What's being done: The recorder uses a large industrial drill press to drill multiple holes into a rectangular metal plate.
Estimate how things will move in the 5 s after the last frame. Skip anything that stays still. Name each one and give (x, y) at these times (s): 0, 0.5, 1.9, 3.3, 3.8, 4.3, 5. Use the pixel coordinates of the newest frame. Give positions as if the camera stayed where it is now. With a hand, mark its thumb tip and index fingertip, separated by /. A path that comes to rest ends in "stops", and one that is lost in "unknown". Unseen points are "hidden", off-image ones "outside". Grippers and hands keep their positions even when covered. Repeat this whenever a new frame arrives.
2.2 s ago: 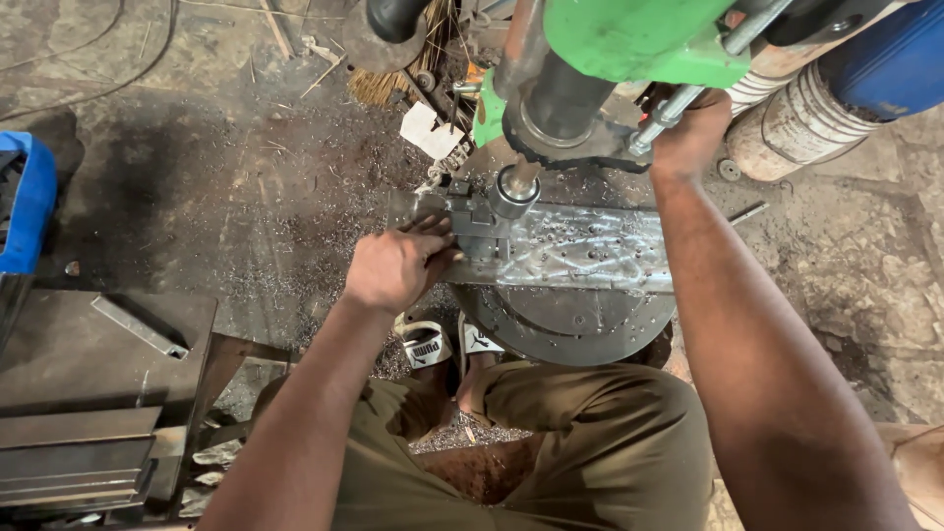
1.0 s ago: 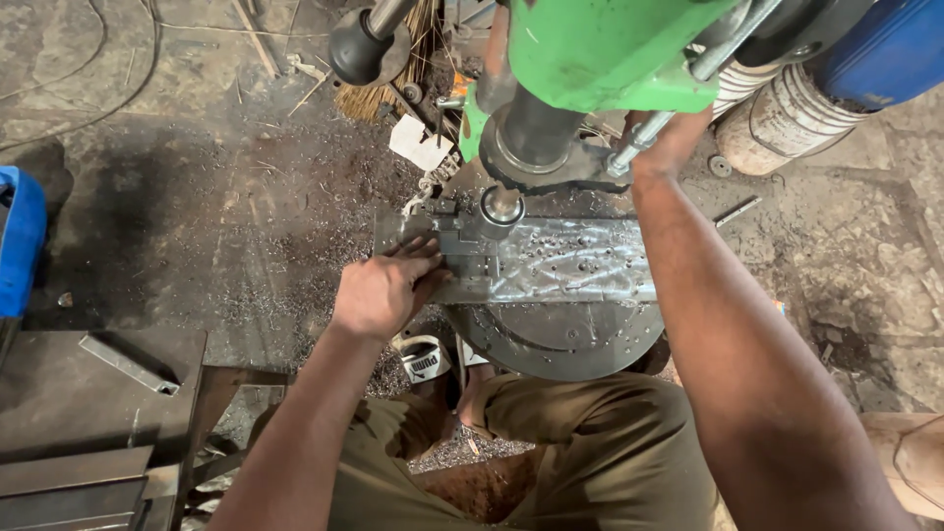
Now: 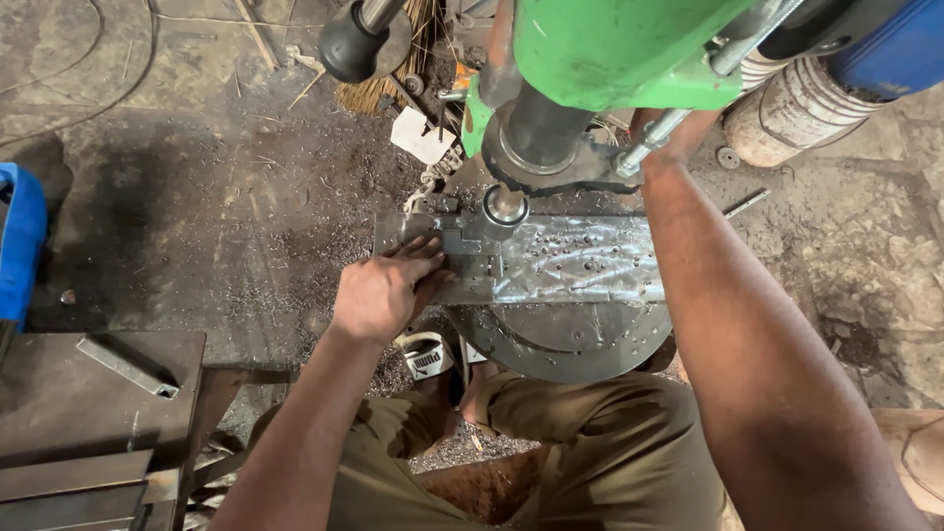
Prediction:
long rectangular metal plate: (540, 258) (541, 260) (550, 269) (560, 271) (559, 277) (566, 280) (571, 270)
drill press feed lever with black grip: hidden hidden hidden (845, 240) outside outside outside
left hand: (446, 276)/(438, 259) (445, 279)/(437, 264) (450, 289)/(440, 270) (447, 290)/(435, 273) (446, 298)/(436, 277) (427, 296)/(426, 267) (401, 289)/(400, 262)
right hand: (686, 58)/(685, 64) (681, 51)/(681, 52) (678, 178)/(681, 171) (778, 331)/(862, 236) unknown

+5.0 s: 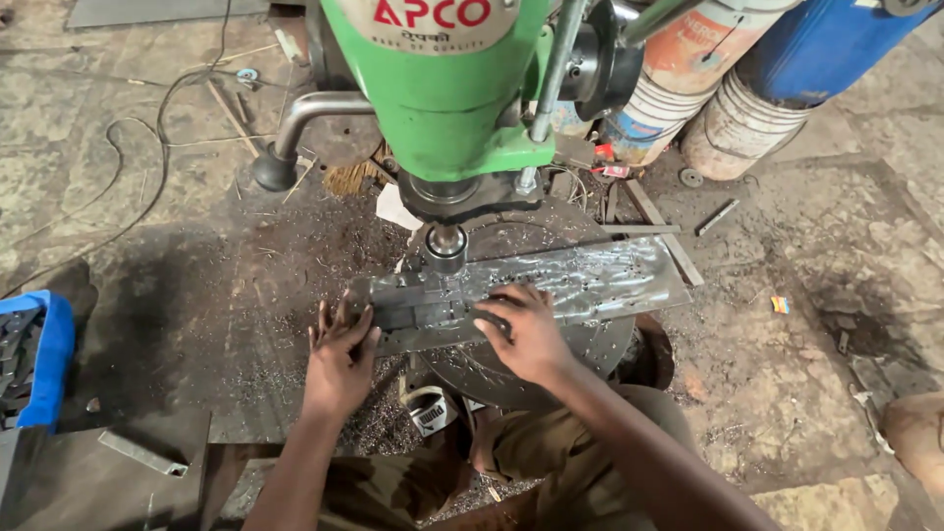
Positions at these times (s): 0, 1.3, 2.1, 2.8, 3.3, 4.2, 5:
left hand: (375, 333)/(372, 310) (372, 329)/(370, 312) (375, 316)/(371, 295) (383, 321)/(383, 295) (396, 329)/(400, 307) (412, 324)/(409, 301) (411, 323)/(408, 300)
right hand: (479, 325)/(480, 307) (461, 324)/(467, 306) (462, 312)/(465, 295) (468, 310)/(468, 293) (480, 312)/(481, 296) (491, 314)/(494, 295) (498, 308)/(503, 274)

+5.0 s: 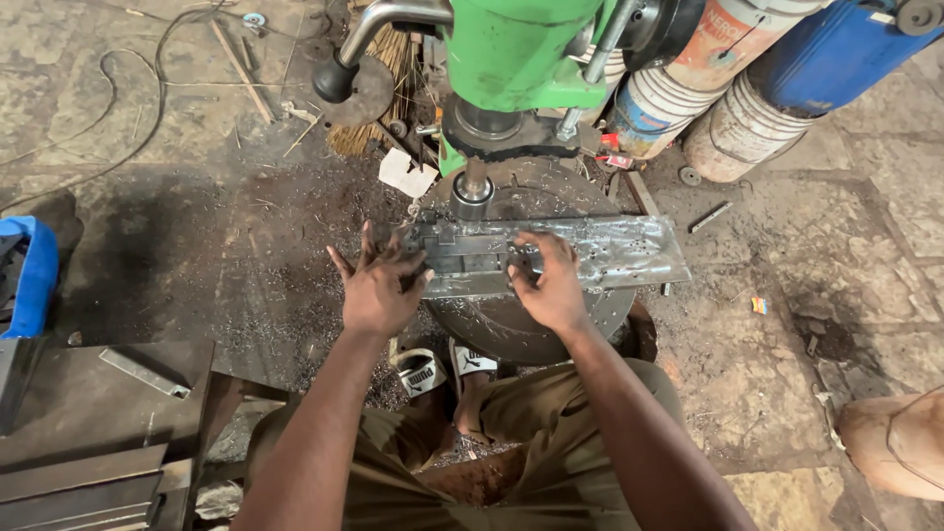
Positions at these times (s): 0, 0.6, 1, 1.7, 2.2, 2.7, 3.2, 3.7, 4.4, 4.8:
right hand: (513, 271)/(521, 238) (507, 273)/(515, 240) (508, 273)/(514, 241) (508, 275)/(511, 258) stops

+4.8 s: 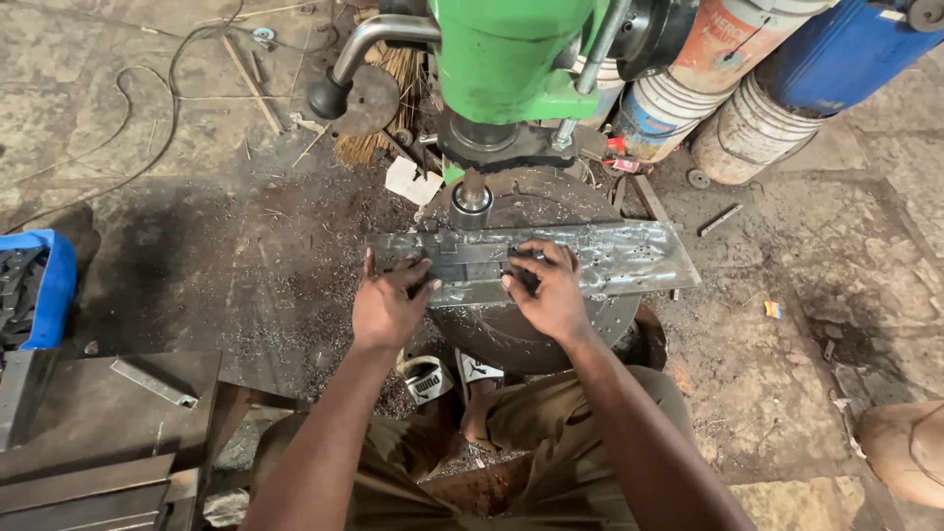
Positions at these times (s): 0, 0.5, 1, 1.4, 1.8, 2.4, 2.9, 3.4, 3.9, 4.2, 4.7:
left hand: (434, 287)/(427, 263) (436, 285)/(433, 269) (433, 285)/(432, 267) (434, 286)/(427, 260) (439, 286)/(427, 261) (439, 285)/(433, 268) stops

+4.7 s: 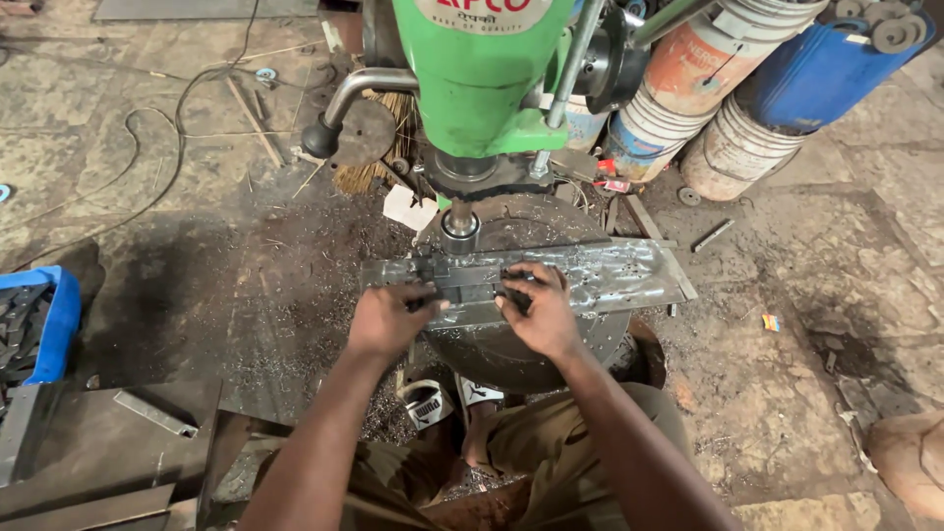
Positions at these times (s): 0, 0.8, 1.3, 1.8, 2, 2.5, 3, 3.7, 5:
long rectangular metal plate: (524, 285) (524, 283) (515, 286) (516, 285) (514, 283) (510, 280) stops
drill press feed lever with black grip: (673, 18) (673, 18) (673, 18) (640, 26) (670, 144) (594, 155) (593, 138) (594, 130) (603, 122)
right hand: (500, 303)/(504, 285) (501, 303)/(506, 284) (775, 79)/(796, 49) (782, 196)/(828, 136) (717, 257)/(752, 206) (551, 189)/(564, 212) (563, 167)/(559, 179) (567, 164)/(558, 173) (555, 156)/(577, 148)

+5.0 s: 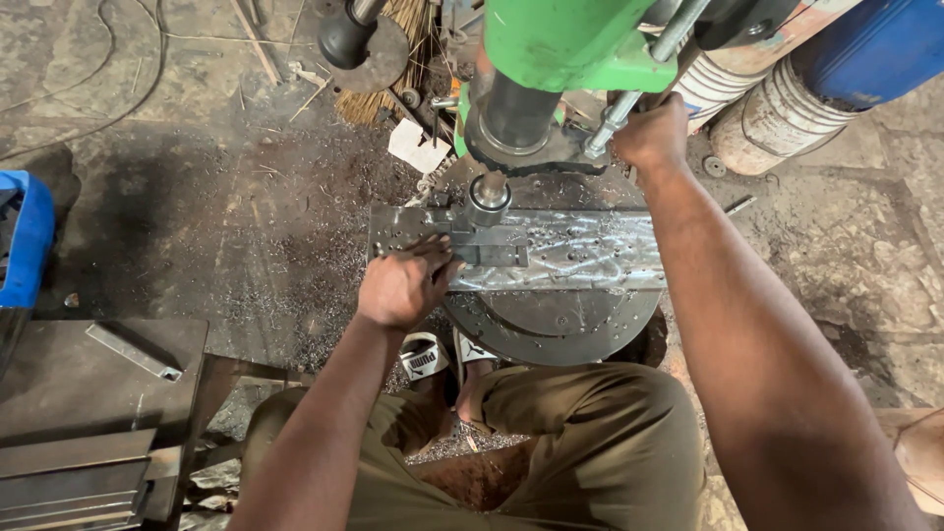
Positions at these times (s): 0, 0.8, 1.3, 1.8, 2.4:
right hand: (608, 107)/(635, 100) (628, 71)/(625, 75) (653, 49)/(648, 56) (650, 46)/(642, 61) (647, 44)/(660, 32)

